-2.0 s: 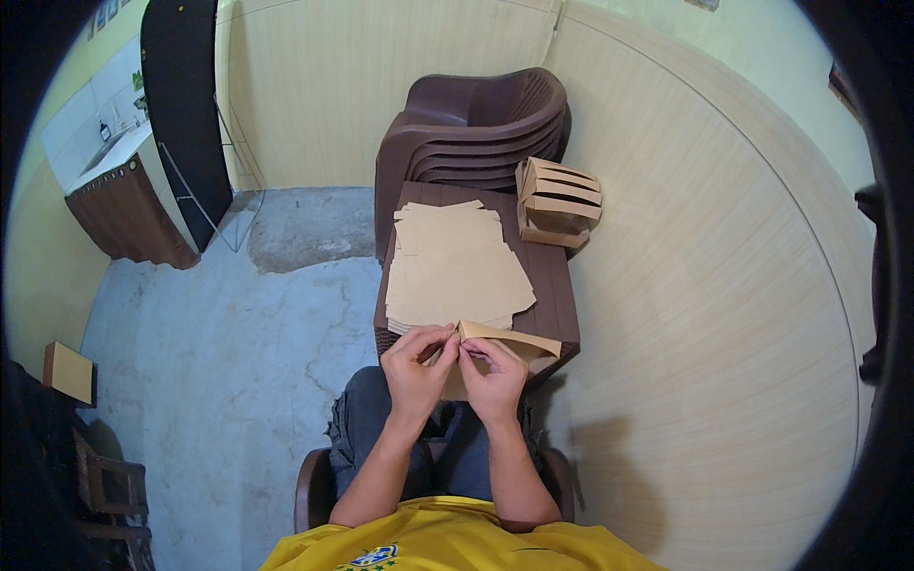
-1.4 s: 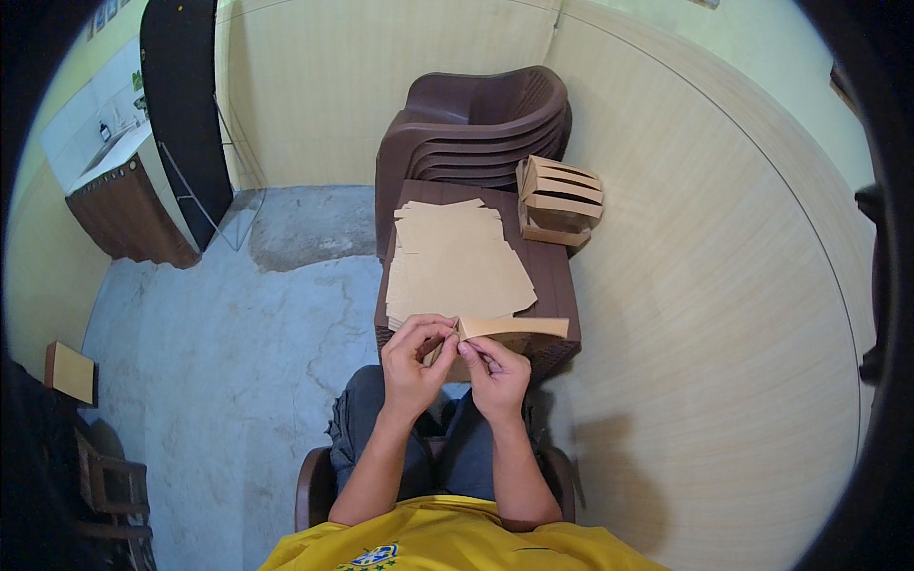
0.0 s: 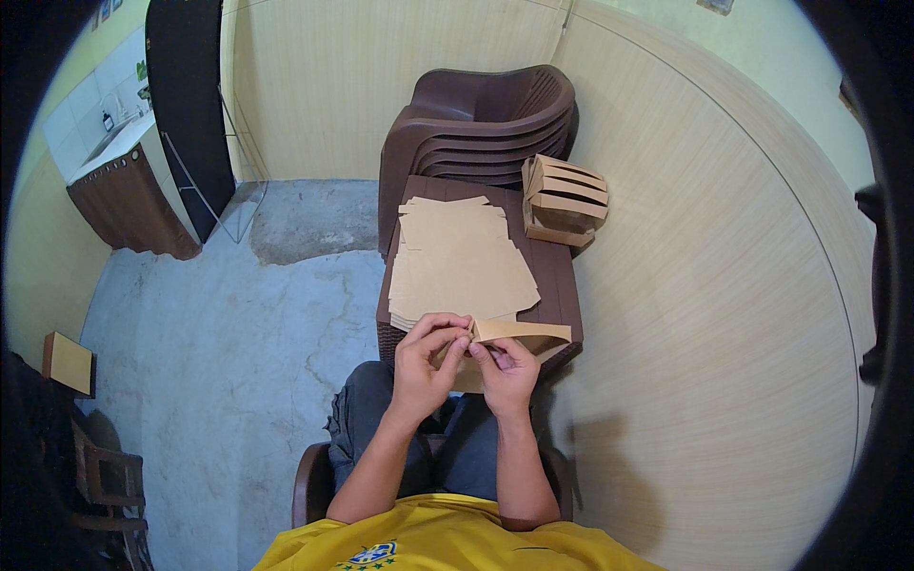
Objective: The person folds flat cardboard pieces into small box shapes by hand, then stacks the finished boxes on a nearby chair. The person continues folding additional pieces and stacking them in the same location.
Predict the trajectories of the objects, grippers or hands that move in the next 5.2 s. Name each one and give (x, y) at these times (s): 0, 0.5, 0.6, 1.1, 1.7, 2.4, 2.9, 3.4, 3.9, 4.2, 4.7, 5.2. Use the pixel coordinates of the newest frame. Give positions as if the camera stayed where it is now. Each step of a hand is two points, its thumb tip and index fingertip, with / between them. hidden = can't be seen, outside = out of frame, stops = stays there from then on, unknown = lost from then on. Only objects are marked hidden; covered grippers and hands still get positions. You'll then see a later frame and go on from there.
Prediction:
folded cardboard clamshell box: (500, 350) (506, 352) (510, 353) (527, 365) (525, 359) (475, 359) (478, 345) (451, 292) (461, 241) (468, 248) (461, 247) (449, 277)
nested stack of cardboard boxes: (566, 201) (566, 201) (566, 201) (566, 201) (566, 201) (566, 201) (566, 201) (566, 201) (566, 201) (564, 199) (499, 161) (469, 224)
left hand: (463, 340)/(468, 331) (471, 345)/(468, 329) (475, 348)/(470, 329) (471, 347)/(467, 333) (478, 357)/(456, 307) (486, 359)/(471, 301) (480, 372)/(471, 315) (404, 287)/(394, 265) (435, 246)/(411, 206) (447, 256)/(402, 216) (470, 301)/(403, 242) (466, 307)/(417, 236)
right hand: (471, 347)/(475, 333) (477, 345)/(477, 332) (479, 343)/(477, 335) (477, 342)/(480, 337) (487, 344)/(493, 331) (503, 339)/(500, 335) (489, 334)/(489, 337) (548, 287)/(550, 283) (549, 250)/(559, 225) (555, 247)/(554, 238) (522, 239)/(514, 223) (506, 286)/(492, 276)

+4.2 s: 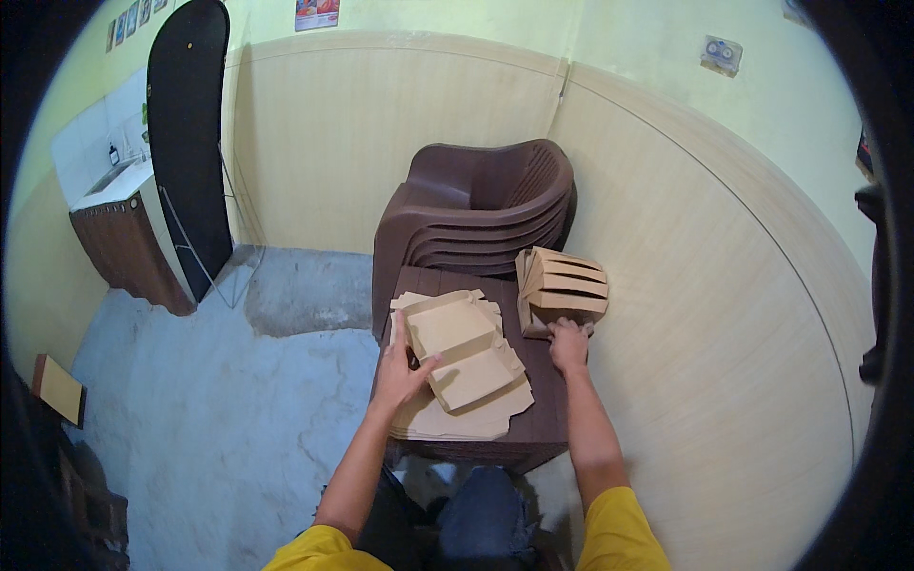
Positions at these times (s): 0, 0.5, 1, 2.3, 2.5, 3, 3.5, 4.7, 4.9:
folded cardboard clamshell box: (461, 350) (454, 351) (442, 381) (424, 359) (425, 358) (415, 347) hidden hidden hidden
nested stack of cardboard boxes: (561, 293) (493, 270) (461, 335) (466, 351) (465, 353) (454, 354) (481, 374) (510, 377) (511, 375)
left hand: (439, 359)/(394, 315) (463, 404)/(394, 344) (458, 409)/(408, 340) (442, 380)/(421, 356) (442, 384)/(415, 352) (390, 359)/(400, 347) (490, 437)/(481, 422) (477, 390)/(463, 376) (477, 396)/(466, 376)
right hand: (552, 338)/(550, 329) (517, 343)/(509, 327) (500, 388)/(486, 378) (506, 403)/(502, 388) (496, 408)/(495, 380) (502, 410)/(491, 383) (553, 359)/(552, 344) (576, 380)/(570, 381) (572, 383)/(567, 382)

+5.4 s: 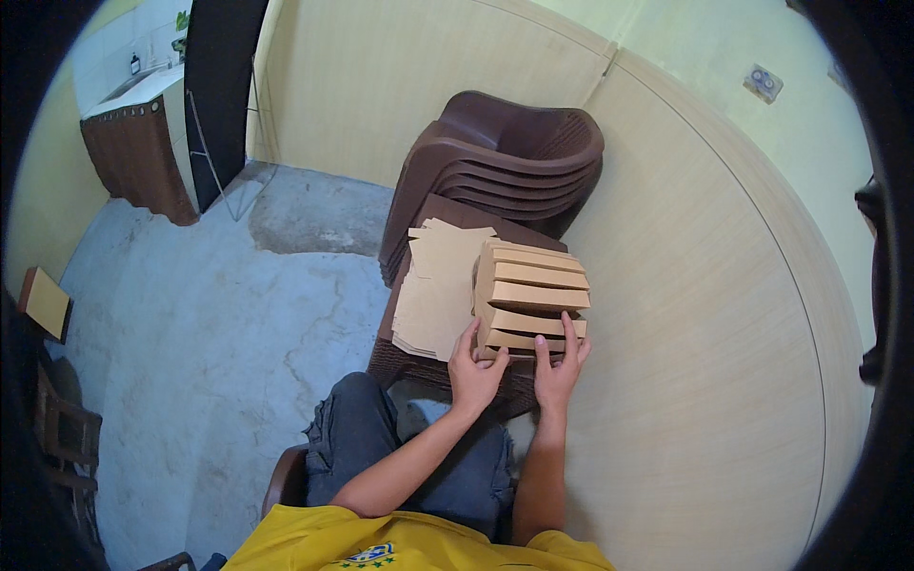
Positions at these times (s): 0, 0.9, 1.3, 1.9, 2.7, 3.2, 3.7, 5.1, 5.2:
nested stack of cardboard boxes: (530, 300) (535, 296) (553, 291) (566, 249) (563, 235) (564, 261) (576, 250) stops
pile of flat cardboard blanks: (446, 291) (446, 291) (446, 291) (468, 292) (465, 291) (463, 290) (461, 292) (460, 301) (459, 301)
left hand: (501, 350)/(477, 321) (506, 356)/(497, 328) (491, 328)/(488, 303) (519, 343)/(519, 322) unknown
right hand: (541, 339)/(567, 314) (572, 345)/(601, 339) (579, 341)/(588, 331) (538, 286)/(578, 287) (575, 274)/(596, 262) (586, 288)/(595, 288) (531, 277)/(547, 273) (511, 334)/(509, 325) (512, 334)/(509, 325)

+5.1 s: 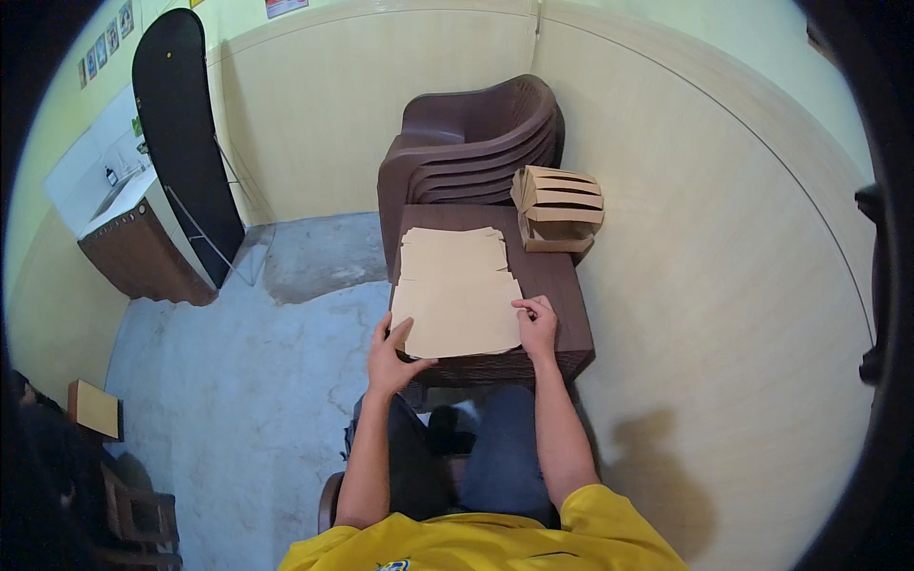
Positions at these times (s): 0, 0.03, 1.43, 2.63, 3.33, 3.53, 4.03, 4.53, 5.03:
pile of flat cardboard blanks: (456, 293) (455, 293) (440, 272) stops
left hand: (434, 361)/(407, 320) (434, 362)/(407, 321) (429, 357)/(406, 320) (430, 326)/(435, 316) (430, 314)/(430, 306) (429, 315)/(426, 307) (427, 318)/(426, 308) (421, 319)/(423, 307) (421, 319)/(419, 304)
right hand: (519, 310)/(514, 302) (519, 310)/(514, 302) (508, 317)/(510, 307) (483, 325)/(486, 317) (427, 335)/(430, 329) (426, 335)/(430, 332) (503, 324)/(508, 329) (430, 332)/(433, 332) (513, 324)/(516, 328)

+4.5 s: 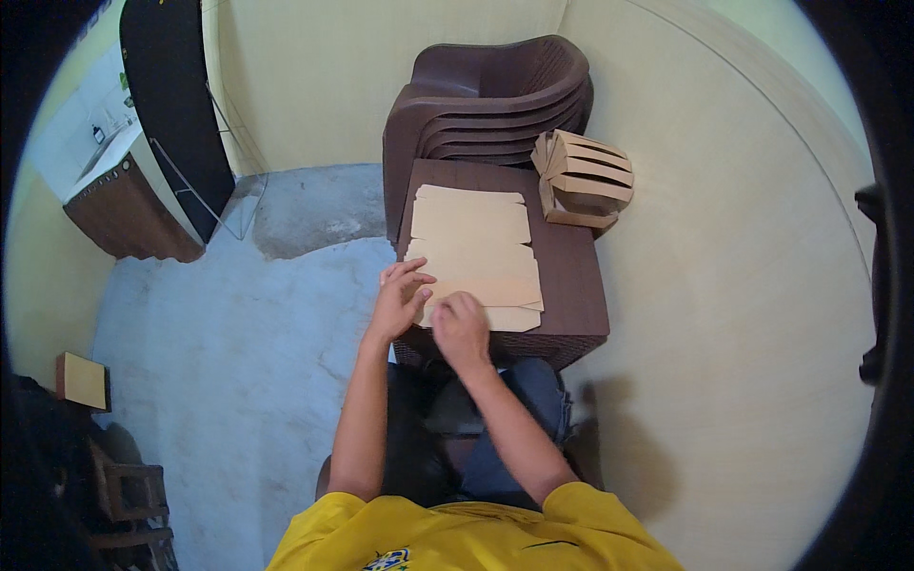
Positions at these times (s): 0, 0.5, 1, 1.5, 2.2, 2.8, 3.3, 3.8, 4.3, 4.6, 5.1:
single die-cut cardboard sheet: (474, 248) (472, 249) (472, 251) (436, 274) (448, 291) (457, 276) (457, 278) (420, 294) stops
left hand: (429, 292)/(431, 280) (429, 293)/(428, 276) (414, 318)/(419, 310) (470, 365)/(477, 350) (451, 310)/(452, 297) (460, 306)/(470, 285) (457, 305)/(463, 282) (339, 270)/(343, 259) (451, 281)/(451, 260) stops
right hand: (439, 309)/(443, 308) (529, 304)/(532, 309) (539, 310)/(547, 285) (517, 287)/(530, 262) (528, 269)/(535, 255) (544, 238)/(511, 245) (495, 286)/(475, 267) (415, 314)/(437, 278) (462, 322)/(472, 318) (463, 301)/(476, 304) (465, 246)/(479, 250)

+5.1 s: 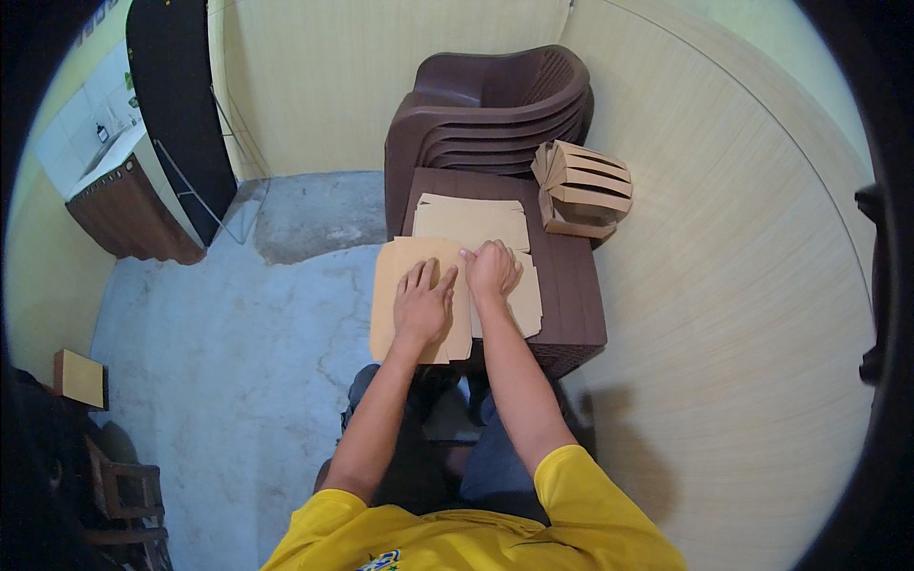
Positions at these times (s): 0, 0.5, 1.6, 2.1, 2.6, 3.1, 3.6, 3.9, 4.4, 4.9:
single die-cut cardboard sheet: (421, 300) (422, 298) (424, 287) (479, 285) (466, 287) (453, 284) stops
left hand: (449, 292)/(453, 267) (450, 289)/(452, 265) (391, 280)/(370, 264) (523, 296)/(512, 279) (490, 311)/(495, 288) (441, 326)/(442, 295) (478, 297)/(471, 271) (479, 302)/(486, 274) stops
right hand: (464, 255)/(478, 258) (464, 328)/(481, 330) (460, 283)/(474, 287) (571, 269)/(525, 261) (555, 271)/(509, 255) (461, 293)/(471, 270) (483, 306)/(490, 286) (502, 315)/(514, 317) (497, 255)/(508, 258) (501, 318)/(515, 320)

